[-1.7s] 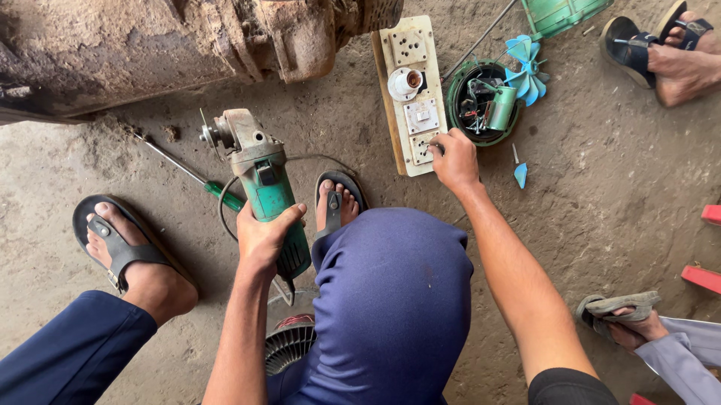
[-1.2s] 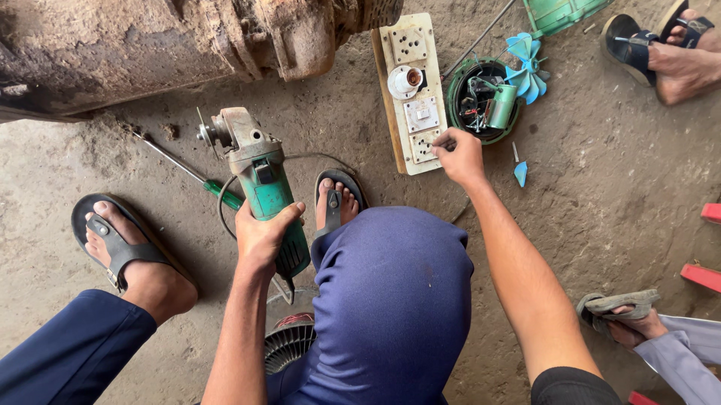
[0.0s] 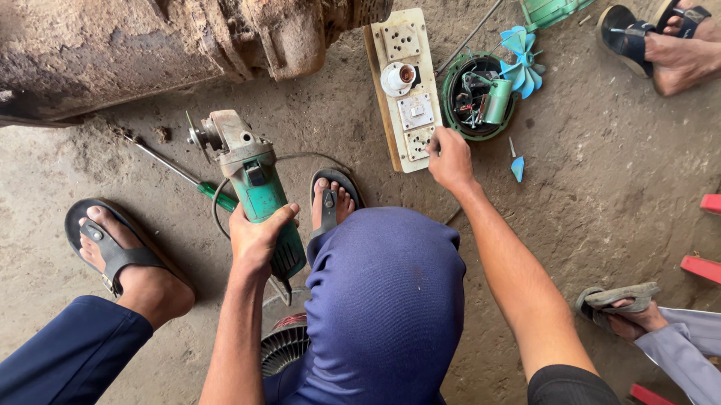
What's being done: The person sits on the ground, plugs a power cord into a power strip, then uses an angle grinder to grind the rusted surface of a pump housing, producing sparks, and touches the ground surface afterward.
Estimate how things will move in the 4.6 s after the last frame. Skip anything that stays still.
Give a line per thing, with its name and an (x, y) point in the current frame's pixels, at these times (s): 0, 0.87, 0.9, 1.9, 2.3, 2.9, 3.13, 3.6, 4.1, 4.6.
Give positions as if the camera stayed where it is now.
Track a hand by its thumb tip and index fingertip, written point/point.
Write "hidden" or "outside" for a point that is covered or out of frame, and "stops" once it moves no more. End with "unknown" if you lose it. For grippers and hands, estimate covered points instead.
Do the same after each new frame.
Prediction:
green angle grinder: (257, 189) (258, 190) (259, 189) (259, 190) (262, 191) (268, 190) (271, 190) (275, 187) (275, 190) (280, 192)
dark power cord with bare wire ends: (436, 147) (439, 147) (439, 147) (435, 146) (446, 143) hidden hidden hidden (453, 146) (446, 149)
left hand: (292, 207)/(278, 204) (293, 208)/(279, 204) (293, 208)/(279, 204) (294, 208)/(280, 205) (296, 208)/(283, 205) (301, 208)/(288, 203) (303, 208)/(290, 203) (308, 205)/(294, 200) (307, 206)/(294, 201) (312, 209)/(301, 205)
right hand: (431, 147)/(436, 147) (430, 147)/(430, 140) (430, 146)/(430, 140) (428, 148)/(426, 141) (443, 141)/(444, 134) (428, 134)/(423, 115) (428, 136)/(421, 115) (430, 130)/(425, 112) (457, 145)/(460, 139) (444, 150)/(448, 148)

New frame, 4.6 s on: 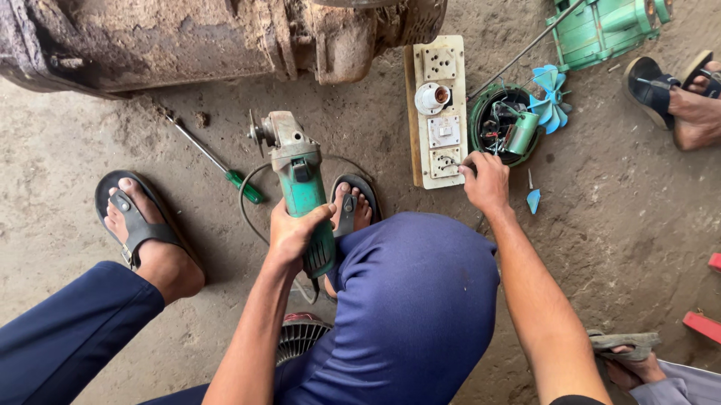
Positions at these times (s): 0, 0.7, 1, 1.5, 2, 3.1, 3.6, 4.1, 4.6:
green angle grinder: (302, 187) (313, 187) (311, 186) (312, 186) (313, 186) (306, 180) (278, 180) (267, 178) (268, 147)
dark power cord with bare wire ends: (464, 166) (464, 163) (462, 161) (461, 165) (460, 164) (452, 143) (469, 170) (485, 196) (378, 180)
left hand: (331, 207)/(320, 202) (343, 207)/(333, 200) (342, 208)/(332, 202) (343, 208)/(332, 200) (343, 205)/(332, 197) (346, 193)/(338, 183) (320, 188)/(298, 181) (296, 197)/(274, 194) (293, 174)/(260, 167)
right hand: (462, 168)/(466, 166) (460, 164)/(461, 160) (456, 162)/(458, 157) (455, 169)/(456, 165) (454, 166)/(455, 162) (459, 131)/(454, 129) (300, 166)/(293, 170) (421, 147)/(445, 131) (379, 191)/(386, 178)

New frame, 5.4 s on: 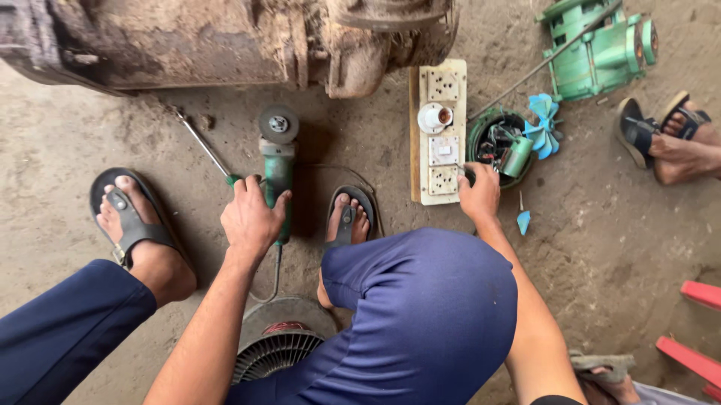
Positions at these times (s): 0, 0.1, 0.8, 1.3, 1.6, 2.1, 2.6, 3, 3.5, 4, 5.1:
dark power cord with bare wire ends: (466, 174) (466, 172) (359, 178) (363, 170) (361, 160) (352, 169) (345, 169) (344, 169) (344, 174) (346, 177) (380, 176)
left hand: (288, 194)/(260, 183) (284, 179)/(264, 171) (344, 169)/(346, 155) (329, 147)/(334, 141) (336, 170)/(344, 149) (324, 151)/(324, 151) (331, 165)/(332, 155) (334, 169)/(334, 161) (327, 162)/(325, 156) (322, 155)/(321, 149) (306, 187)/(269, 172)
right hand: (462, 177)/(467, 166) (461, 169)/(463, 166) (361, 176)/(361, 176) (368, 166)/(366, 173) (372, 157)/(369, 166) (360, 168)/(356, 175) (358, 172)/(352, 169) (348, 172)/(349, 172) (346, 179)/(346, 182) (357, 188)/(349, 177) (380, 170)/(376, 174)

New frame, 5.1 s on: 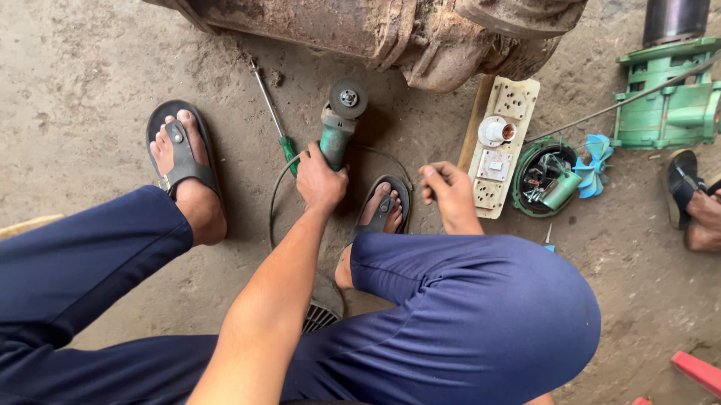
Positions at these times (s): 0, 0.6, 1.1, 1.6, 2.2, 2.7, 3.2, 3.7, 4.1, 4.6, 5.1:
green angle grinder: (335, 139) (363, 190) (359, 191) (358, 190) (363, 194) stops
dark power cord with bare wire ends: (426, 175) (407, 167) (510, 202) (506, 213) (508, 208) (503, 203) (499, 205) (499, 206) (493, 209) (494, 210) (501, 205)
left hand: (348, 169)/(317, 145) (381, 207)/(373, 198) (371, 213)/(361, 205) (368, 215)/(357, 208) (371, 219)/(361, 209) stops
right hand: (428, 170)/(422, 173) (387, 167)/(382, 174) (498, 202)/(490, 195) (490, 212)/(494, 210) (495, 209)/(498, 207) (492, 203)/(491, 201) (487, 206)/(487, 204) (479, 202)/(482, 194) (478, 207)/(478, 199) (478, 206)/(478, 199) (496, 199)/(502, 183)

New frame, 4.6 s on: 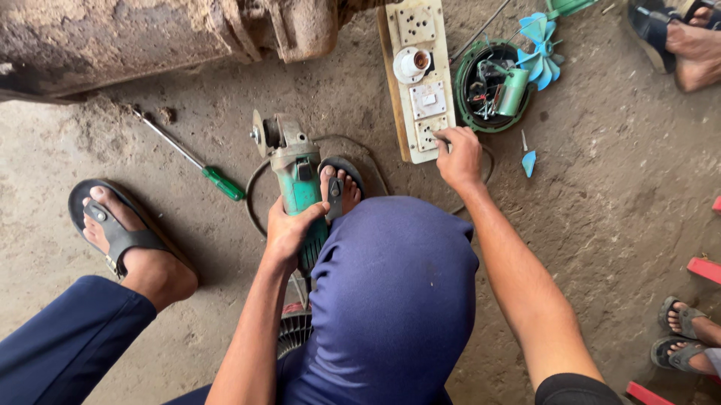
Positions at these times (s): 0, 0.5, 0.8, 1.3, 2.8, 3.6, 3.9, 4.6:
green angle grinder: (300, 186) (302, 185) (302, 187) (306, 186) (307, 185) (293, 152) (248, 107) (75, 121)
left hand: (324, 206)/(315, 198) (325, 206)/(315, 197) (329, 205)/(318, 195) (331, 204)/(319, 192) (332, 202)/(321, 191) (321, 174)/(316, 159) (305, 152)/(271, 128) (155, 181)/(129, 137)
right hand: (438, 142)/(435, 135) (451, 127)/(451, 107) (436, 128)/(438, 102) (444, 121)/(440, 99) (317, 162)/(308, 173) (286, 157)/(274, 132) (234, 114)/(224, 97) outside/(24, 89)

